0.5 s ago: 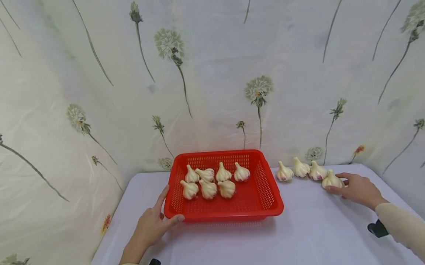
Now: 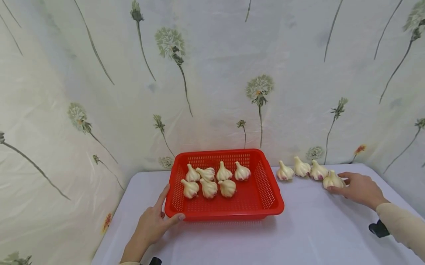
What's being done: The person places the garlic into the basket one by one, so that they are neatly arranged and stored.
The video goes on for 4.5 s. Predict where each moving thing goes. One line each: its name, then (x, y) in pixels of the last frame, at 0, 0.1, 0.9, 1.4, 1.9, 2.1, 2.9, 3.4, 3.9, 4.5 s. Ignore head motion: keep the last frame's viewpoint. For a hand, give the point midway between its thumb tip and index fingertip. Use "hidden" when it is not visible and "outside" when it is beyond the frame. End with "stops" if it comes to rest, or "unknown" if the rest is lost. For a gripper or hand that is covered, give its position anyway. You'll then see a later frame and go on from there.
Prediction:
white garlic bulb: (333, 182) (333, 182) (323, 164) (300, 160) (275, 158) (266, 160) (247, 173) (241, 180) (244, 183) (246, 185)
right hand: (338, 182) (339, 182) (329, 165) (305, 161) (282, 158) (272, 159) (255, 176) (252, 182) stops

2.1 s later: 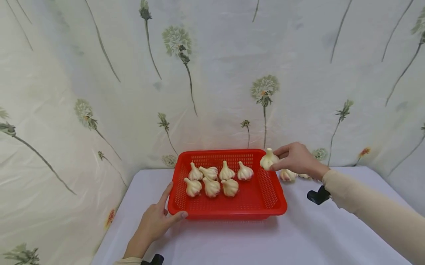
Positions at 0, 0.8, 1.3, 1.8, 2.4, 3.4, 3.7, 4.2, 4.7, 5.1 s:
white garlic bulb: (270, 160) (250, 173) (244, 180) (247, 183) stops
right hand: (276, 160) (258, 176) (255, 182) (257, 184) (257, 183) (255, 183) (257, 181) (272, 166) (299, 169) (297, 173)

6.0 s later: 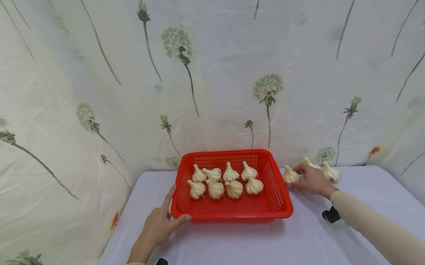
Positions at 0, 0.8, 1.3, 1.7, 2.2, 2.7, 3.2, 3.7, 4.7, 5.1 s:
white garlic bulb: (291, 176) (294, 170) (293, 163) (287, 158) (273, 163) (255, 172) (233, 184) (217, 193) (200, 204) (196, 204)
right hand: (295, 176) (297, 171) (297, 165) (291, 159) (279, 164) (262, 172) (242, 180) (226, 191) (210, 202) (207, 202)

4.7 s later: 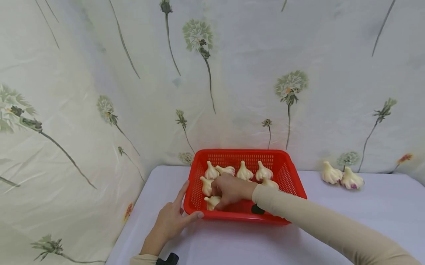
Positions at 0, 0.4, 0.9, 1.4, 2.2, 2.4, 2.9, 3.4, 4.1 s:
right hand: (224, 202) (220, 201) (219, 201) (228, 187) (310, 156) (330, 165) (336, 172) stops

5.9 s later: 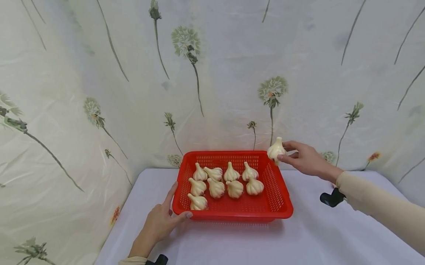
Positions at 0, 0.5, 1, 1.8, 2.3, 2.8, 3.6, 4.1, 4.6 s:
white garlic bulb: (277, 151) (257, 157) (235, 182) (226, 201) (220, 203) stops
right hand: (284, 151) (265, 158) (243, 180) (233, 199) (229, 201) (227, 201) (228, 201) (228, 201) (238, 185)

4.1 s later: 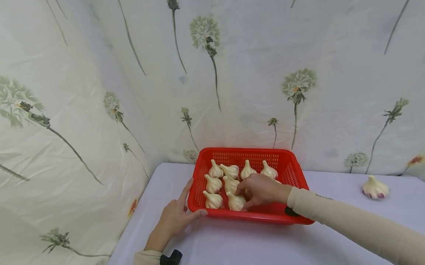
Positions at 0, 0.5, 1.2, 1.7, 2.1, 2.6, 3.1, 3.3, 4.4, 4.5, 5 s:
white garlic bulb with purple marks: (375, 188) (375, 188) (375, 188) (375, 188) (375, 188) (376, 187) (376, 187) (378, 188) (340, 164) (333, 164) (305, 159)
right hand: (245, 201) (256, 186) (334, 171) (381, 181) (385, 187) (381, 188) (378, 188) (380, 188) (343, 165) (336, 165) (308, 161)

